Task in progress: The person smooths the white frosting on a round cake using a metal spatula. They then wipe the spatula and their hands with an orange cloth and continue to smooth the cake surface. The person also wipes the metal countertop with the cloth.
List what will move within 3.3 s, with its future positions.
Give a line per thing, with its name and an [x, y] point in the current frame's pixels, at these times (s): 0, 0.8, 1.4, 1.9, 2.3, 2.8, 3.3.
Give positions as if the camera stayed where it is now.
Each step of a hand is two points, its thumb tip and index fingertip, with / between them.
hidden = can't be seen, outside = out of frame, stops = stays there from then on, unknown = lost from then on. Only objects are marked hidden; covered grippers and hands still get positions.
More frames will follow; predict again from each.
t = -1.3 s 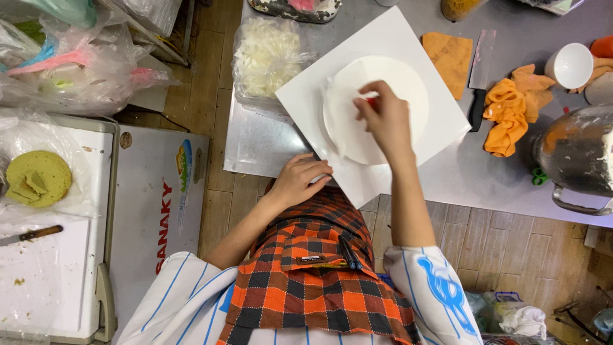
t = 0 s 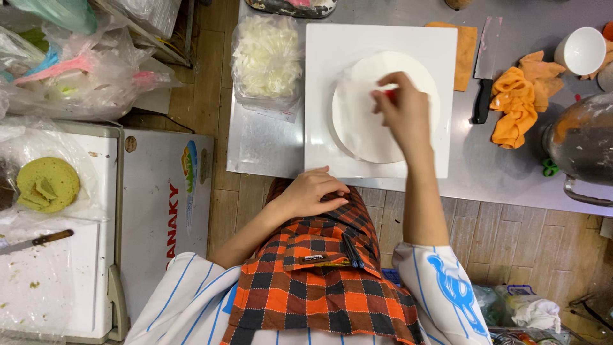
round white frosted cake: [386, 107] [394, 108] [398, 101] [402, 99] [402, 96] [395, 94] [387, 91]
clear frosting scraper with red grip: [372, 103] [363, 96] [362, 87] [455, 105] [384, 88] [370, 80] [407, 78]
left hand: [344, 202]/[345, 192] [336, 188]/[337, 178] [337, 189]/[340, 180] [351, 204]/[352, 191] [357, 213]/[358, 199] [355, 207]/[356, 194] [350, 203]/[351, 190]
right hand: [375, 93]/[381, 87] [372, 88]/[379, 84] [375, 79]/[380, 74] [464, 94]/[473, 89] [392, 76]/[398, 71] [381, 73]/[388, 68] [416, 66]/[425, 58]

